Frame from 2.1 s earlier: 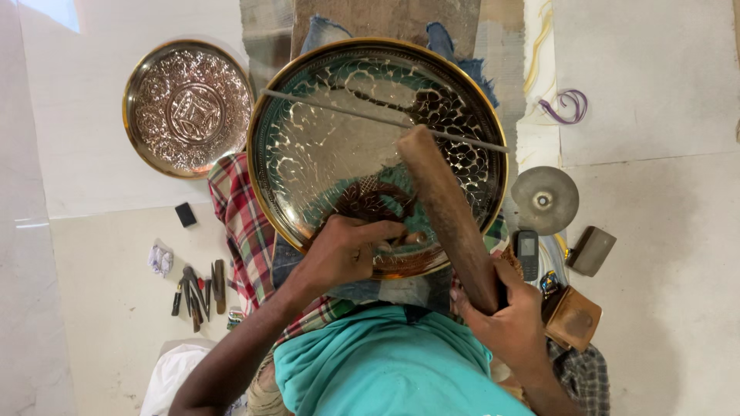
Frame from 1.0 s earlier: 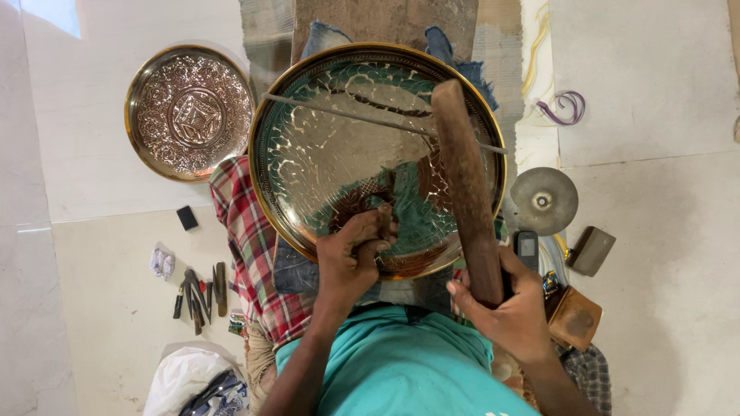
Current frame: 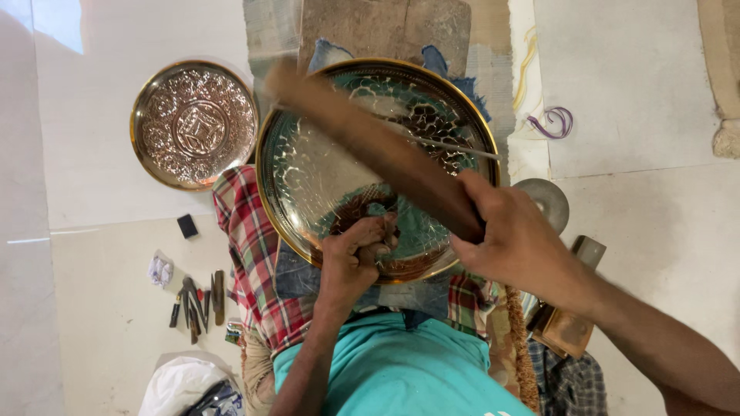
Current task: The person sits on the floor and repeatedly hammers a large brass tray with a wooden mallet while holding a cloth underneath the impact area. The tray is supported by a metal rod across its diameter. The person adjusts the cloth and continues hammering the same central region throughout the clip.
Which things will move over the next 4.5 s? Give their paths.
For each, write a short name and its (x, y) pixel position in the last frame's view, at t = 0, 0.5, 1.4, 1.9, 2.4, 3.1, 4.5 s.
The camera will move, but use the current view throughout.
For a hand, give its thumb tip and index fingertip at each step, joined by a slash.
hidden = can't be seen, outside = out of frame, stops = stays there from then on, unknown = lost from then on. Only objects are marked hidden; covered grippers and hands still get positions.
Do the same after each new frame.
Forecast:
wooden mallet stick: (379, 154) (376, 160) (385, 158) (389, 161) (414, 171) (377, 191) (415, 126)
small metal chisel: (391, 225) (393, 225) (397, 225) (398, 227) (395, 215) (392, 225) (406, 206)
left hand: (373, 243)/(388, 230) (370, 247)/(390, 225) (371, 247)/(389, 223) (368, 255)/(393, 222) (373, 237)/(390, 212) (369, 232)/(396, 217) (364, 239)/(395, 215)
right hand: (457, 240)/(463, 206) (456, 246)/(460, 212) (456, 243)/(463, 211) (460, 246)/(465, 214) (435, 266)/(447, 237) (469, 256)/(462, 212) (456, 236)/(474, 208)

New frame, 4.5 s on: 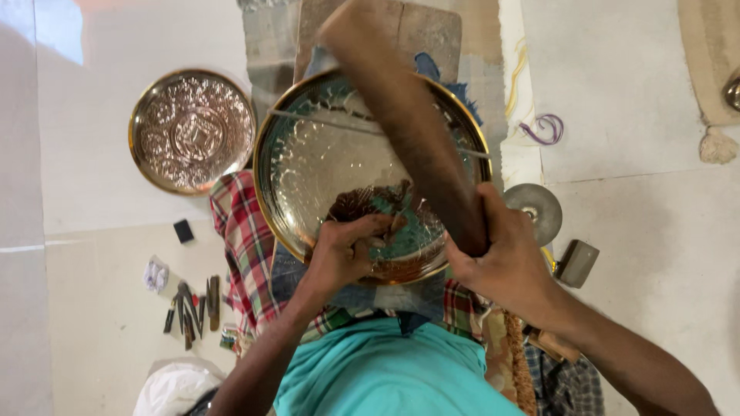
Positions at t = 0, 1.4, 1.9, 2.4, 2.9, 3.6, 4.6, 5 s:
wooden mallet stick: (410, 129) (371, 149) (355, 182) (352, 184) (364, 190) (386, 196) (447, 206) (470, 217)
small metal chisel: (402, 209) (381, 215) (381, 222) (380, 227) (383, 227) (383, 227) (403, 225) (409, 229)
left hand: (360, 242)/(391, 218) (360, 225)/(381, 212) (353, 227)/(377, 214) (352, 233)/(381, 210) (358, 234)/(382, 212) (359, 235)/(387, 211) (368, 250)/(397, 213) (364, 246)/(397, 221)
right hand: (452, 238)/(469, 210) (438, 231)/(444, 190) (458, 246)/(450, 200) (450, 250)/(444, 202) (459, 256)/(446, 201) (459, 269)/(460, 217) (461, 276)/(474, 250) (464, 275)/(480, 260)

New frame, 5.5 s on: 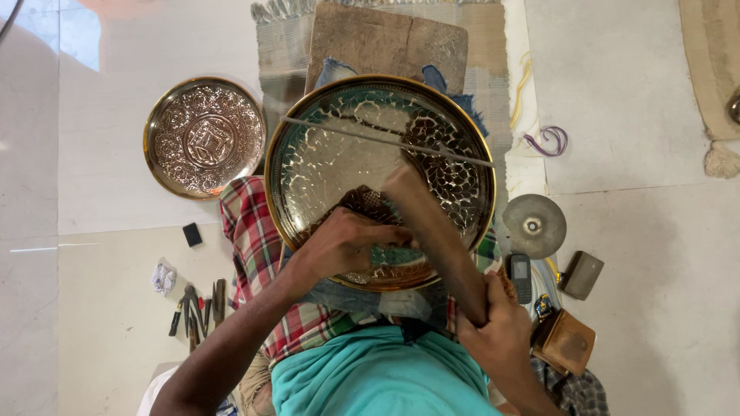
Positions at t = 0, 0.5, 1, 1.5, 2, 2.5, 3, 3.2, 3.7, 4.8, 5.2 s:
wooden mallet stick: (441, 244) (457, 248) (449, 231) (390, 214) (392, 147) (373, 181) (379, 178) (386, 184) (393, 187) (440, 204) (452, 212)
small metal chisel: (413, 242) (417, 229) (388, 209) (378, 231) (381, 200) (380, 219) (383, 216) (385, 216) (389, 219) (405, 221) (406, 223)
left hand: (373, 247)/(409, 238) (369, 238)/(410, 228) (360, 235)/(388, 213) (368, 244)/(381, 213) (364, 231)/(380, 207) (354, 228)/(378, 204) (356, 229)/(383, 205) (356, 229)/(382, 204) (354, 232)/(389, 206) (367, 244)/(397, 210) (366, 240)/(400, 213)
right hand: (464, 307)/(484, 276) (455, 310)/(470, 287) (442, 299)/(463, 279) (470, 278)/(469, 237) (423, 236)/(442, 193) (453, 246)/(452, 202) (449, 252)/(455, 217) (455, 253)/(461, 226) (461, 264)/(462, 217) (457, 278)/(472, 262) (453, 280)/(470, 259)

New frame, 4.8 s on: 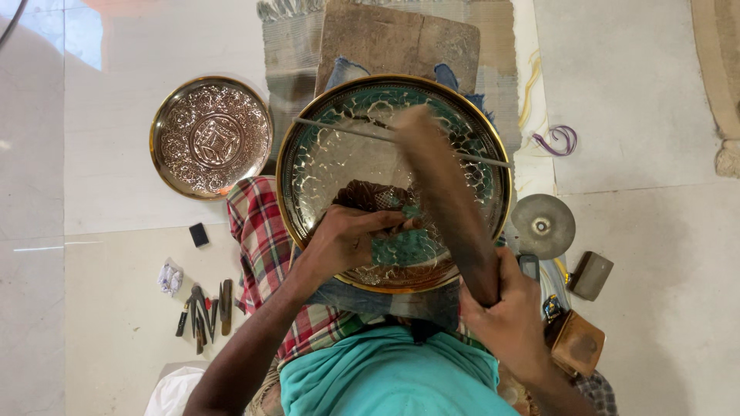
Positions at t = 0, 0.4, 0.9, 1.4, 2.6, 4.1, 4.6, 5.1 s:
wooden mallet stick: (449, 205) (460, 213) (434, 224) (476, 198) (413, 216) (487, 197) (428, 206) (419, 166)
small metal chisel: (413, 222) (414, 224) (410, 226) (394, 200) (392, 225) (400, 206) (385, 208) (390, 201)
left hand: (374, 245)/(405, 211) (374, 242)/(409, 214) (370, 246)/(410, 219) (354, 234)/(393, 213) (354, 243)/(392, 215) (360, 235)/(396, 212) (356, 228)/(387, 204) (362, 242)/(387, 209)
right hand: (465, 280)/(481, 263) (462, 282)/(479, 261) (463, 299)/(477, 273) (450, 283)/(468, 274) (452, 292)/(467, 266) (448, 278)/(467, 267) (436, 294)/(459, 256) (458, 250)/(472, 219)

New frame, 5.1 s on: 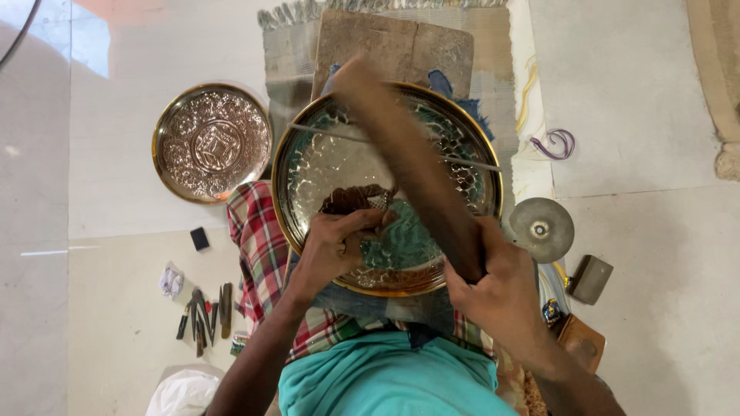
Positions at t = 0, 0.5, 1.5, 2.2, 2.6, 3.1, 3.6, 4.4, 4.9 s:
wooden mallet stick: (415, 170) (406, 175) (564, 238) (592, 229) (609, 223) (453, 231) (413, 216) (412, 210) (407, 227)
small metal chisel: (387, 205) (388, 215) (272, 202) (224, 241) (389, 230) (410, 255) (405, 252) (406, 254) (404, 259)
left hand: (361, 245)/(385, 212) (354, 240)/(385, 212) (287, 206)/(281, 193) (241, 239)/(225, 231) (395, 254)/(397, 234) (395, 268)/(407, 253) (393, 269)/(402, 257) (389, 272)/(406, 251) (388, 267)/(405, 252)
right hand: (454, 253)/(468, 222) (447, 263)/(464, 234) (483, 293)/(499, 283) (498, 247)/(499, 246) (553, 272)/(562, 249) (486, 317)/(502, 274) (498, 293)/(486, 245) (487, 290)/(493, 255) (480, 297)/(471, 243)

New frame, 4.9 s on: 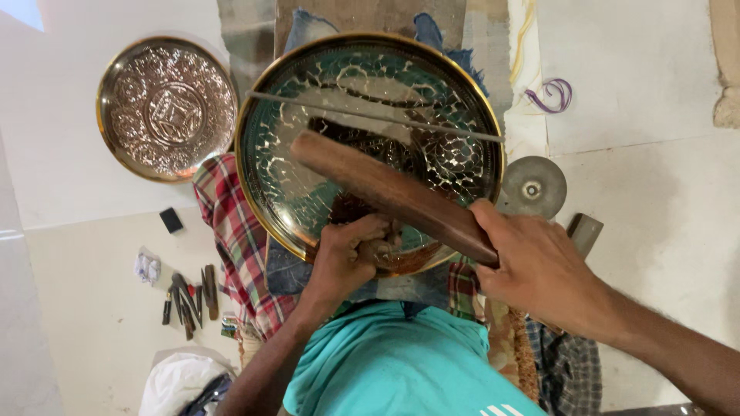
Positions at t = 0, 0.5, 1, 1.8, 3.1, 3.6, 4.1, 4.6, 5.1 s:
wooden mallet stick: (397, 199) (398, 200) (398, 203) (427, 159) (403, 199) (449, 172) (406, 187) (404, 189) (398, 203)
right hand: (475, 268)/(465, 213) (476, 268)/(472, 222) (478, 269)/(474, 230) (474, 256)/(484, 214) (481, 268)/(476, 228) (458, 270)/(471, 244) (476, 267)/(471, 229) (499, 261)/(487, 218) (492, 267)/(490, 222)

